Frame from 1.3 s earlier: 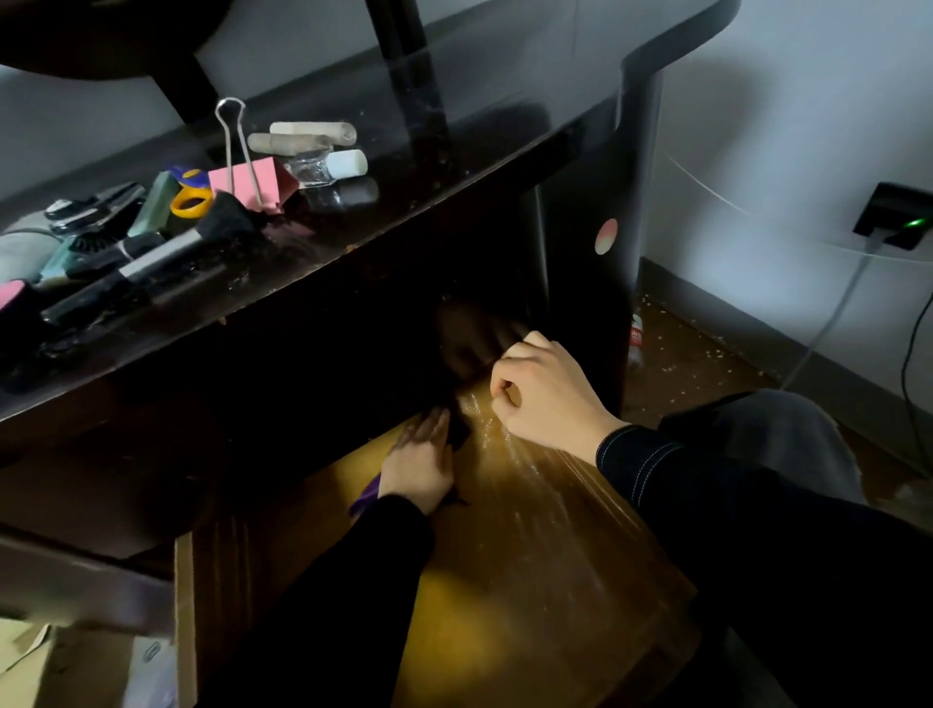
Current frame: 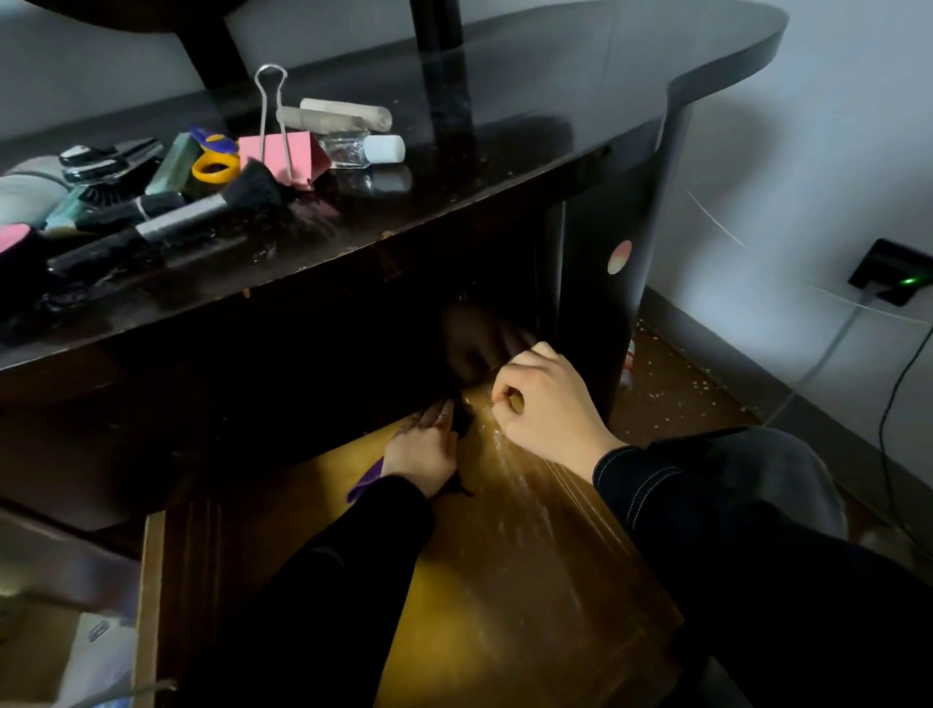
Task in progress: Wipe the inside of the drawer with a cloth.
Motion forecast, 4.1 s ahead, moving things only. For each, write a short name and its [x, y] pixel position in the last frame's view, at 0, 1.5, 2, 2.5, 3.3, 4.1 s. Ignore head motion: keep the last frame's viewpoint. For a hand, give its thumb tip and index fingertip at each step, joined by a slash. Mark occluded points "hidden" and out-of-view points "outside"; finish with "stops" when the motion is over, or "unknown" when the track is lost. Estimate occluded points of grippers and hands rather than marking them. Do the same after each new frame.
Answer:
purple cloth: [404, 458] [441, 467] [454, 444] [432, 436] [478, 475] [402, 476]
left hand: [454, 428]/[446, 391] [465, 483]/[478, 436] [481, 464]/[490, 411] [474, 426]/[474, 403] [500, 497]/[516, 451] [426, 484]/[429, 442]

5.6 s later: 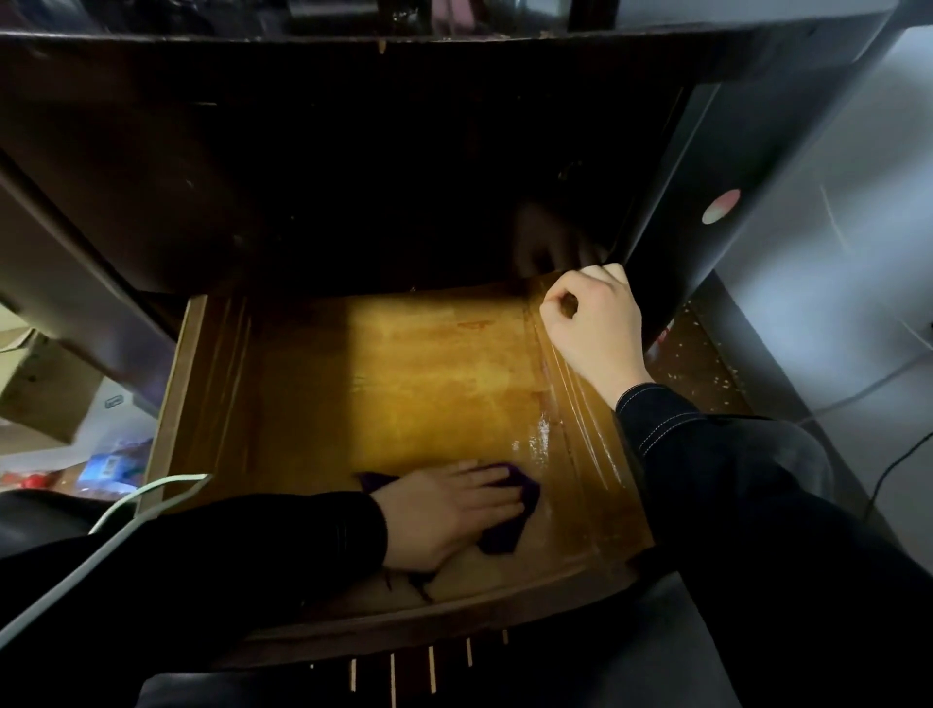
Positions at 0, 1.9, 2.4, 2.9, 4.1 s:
purple cloth: [481, 505] hidden hidden [500, 531] [501, 437]
right hand: [555, 300]/[550, 312] [553, 375]/[547, 361] [553, 374]/[546, 367] stops

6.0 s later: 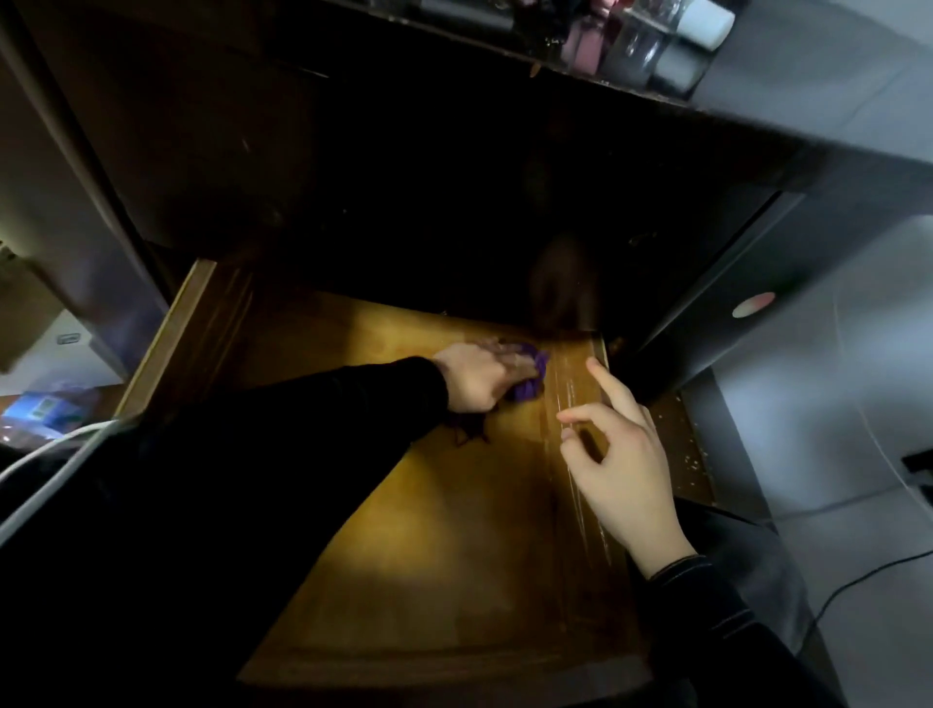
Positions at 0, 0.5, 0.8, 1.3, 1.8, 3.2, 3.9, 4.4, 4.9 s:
purple cloth: [510, 380] [497, 444] [487, 491] [466, 588] [491, 434] [386, 455] [229, 558] [205, 600] [199, 589]
right hand: [561, 433]/[553, 428] [564, 432]/[556, 429] [566, 432]/[558, 428] [565, 430]/[558, 429] [561, 417]/[559, 360] [346, 467]/[367, 408] [207, 595]/[188, 542] [219, 611]/[154, 612] [188, 620]/[160, 596]

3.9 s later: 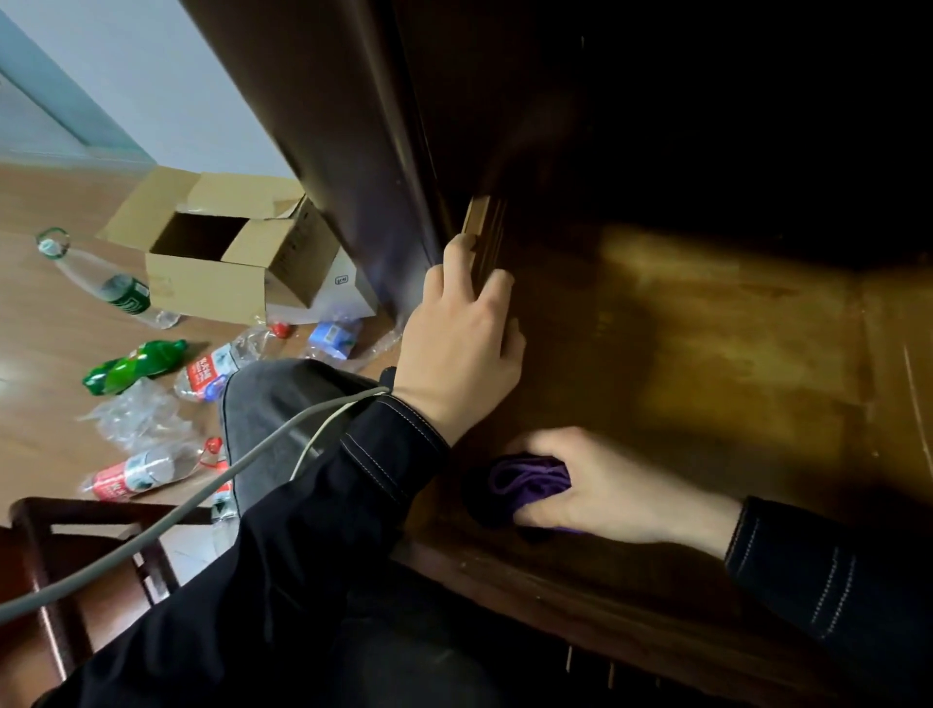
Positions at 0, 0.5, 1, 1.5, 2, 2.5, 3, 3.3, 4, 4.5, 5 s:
purple cloth: [522, 486] [501, 517] [500, 508] [491, 509] [498, 512] [532, 526] [513, 523] [503, 525] [546, 533] [605, 505] [622, 511]
left hand: [507, 323]/[496, 289] [508, 322]/[496, 290] [508, 322]/[495, 293] [510, 322]/[496, 294] [508, 323]/[496, 299] [508, 325]/[496, 301] [511, 322]/[497, 298] [509, 325]/[496, 299] [509, 323]/[498, 290] [588, 304]/[582, 277] [580, 245]/[570, 266]
right hand: [507, 514]/[487, 466] [512, 528]/[465, 517] [495, 532]/[471, 506] [488, 529]/[454, 492] [493, 539]/[463, 509] [530, 554]/[506, 534] [516, 550]/[479, 527] [517, 532]/[483, 533] [554, 552]/[505, 532] [602, 538]/[569, 492] [621, 542]/[590, 492]

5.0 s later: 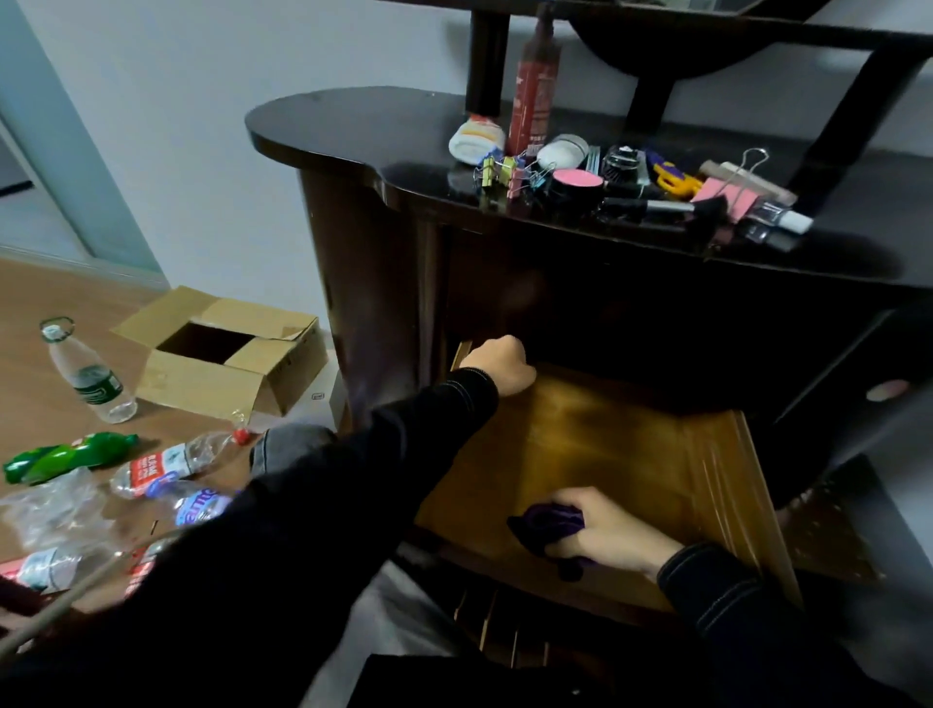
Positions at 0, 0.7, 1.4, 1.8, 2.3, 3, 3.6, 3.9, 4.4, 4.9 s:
purple cloth: [548, 530] [520, 549] [505, 552] [508, 560] [538, 573] [510, 546] [544, 554] [528, 550] [571, 569] [547, 554]
left hand: [526, 370]/[520, 381] [494, 418]/[497, 420] [490, 414]/[490, 421] stops
right hand: [547, 551]/[529, 520] [515, 565]/[491, 546] [509, 565]/[487, 551] [517, 573]/[498, 563] [551, 589]/[534, 576] [516, 565]/[490, 546] [545, 576]/[521, 559] [530, 571]/[507, 551] [577, 594]/[553, 575] [551, 575]/[529, 559]

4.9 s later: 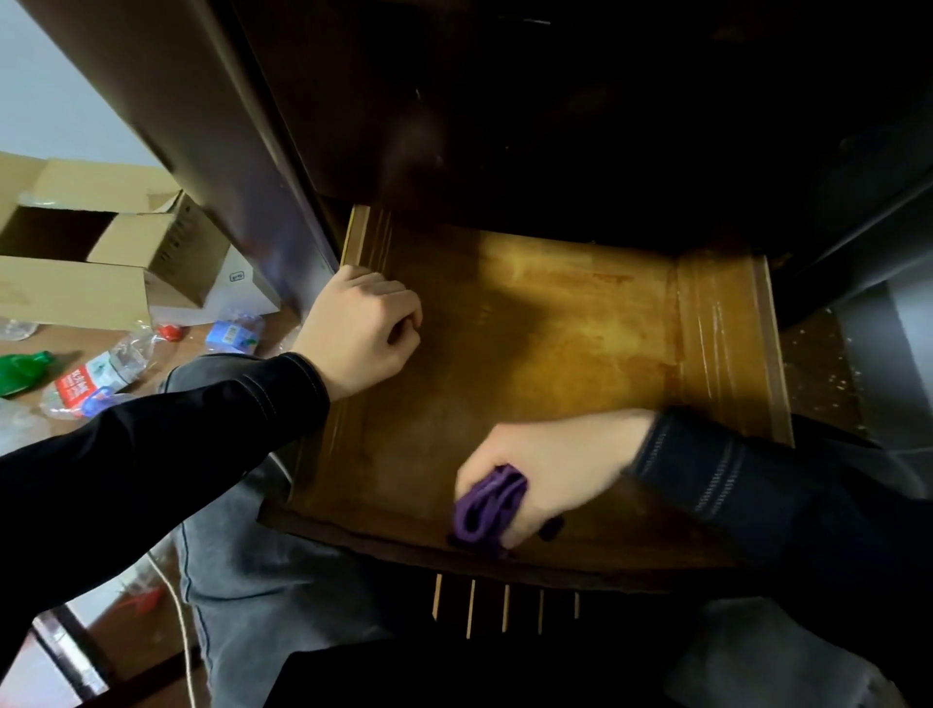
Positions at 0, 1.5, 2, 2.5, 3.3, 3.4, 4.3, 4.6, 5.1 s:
purple cloth: [490, 507] [524, 512] [510, 514] [530, 516] [559, 515] [556, 513] [543, 512] [567, 515] [594, 524]
left hand: [409, 319]/[409, 326] [477, 446]/[512, 358] [477, 447]/[513, 360] [476, 447]/[511, 359] [494, 454]/[529, 374] stops
right hand: [495, 535]/[469, 514] [534, 535]/[513, 517] [527, 531]/[514, 519] [545, 536]/[520, 521] [567, 541]/[541, 521] [566, 535]/[541, 516] [558, 535]/[538, 521] [579, 540]/[552, 518] [606, 549]/[582, 530]

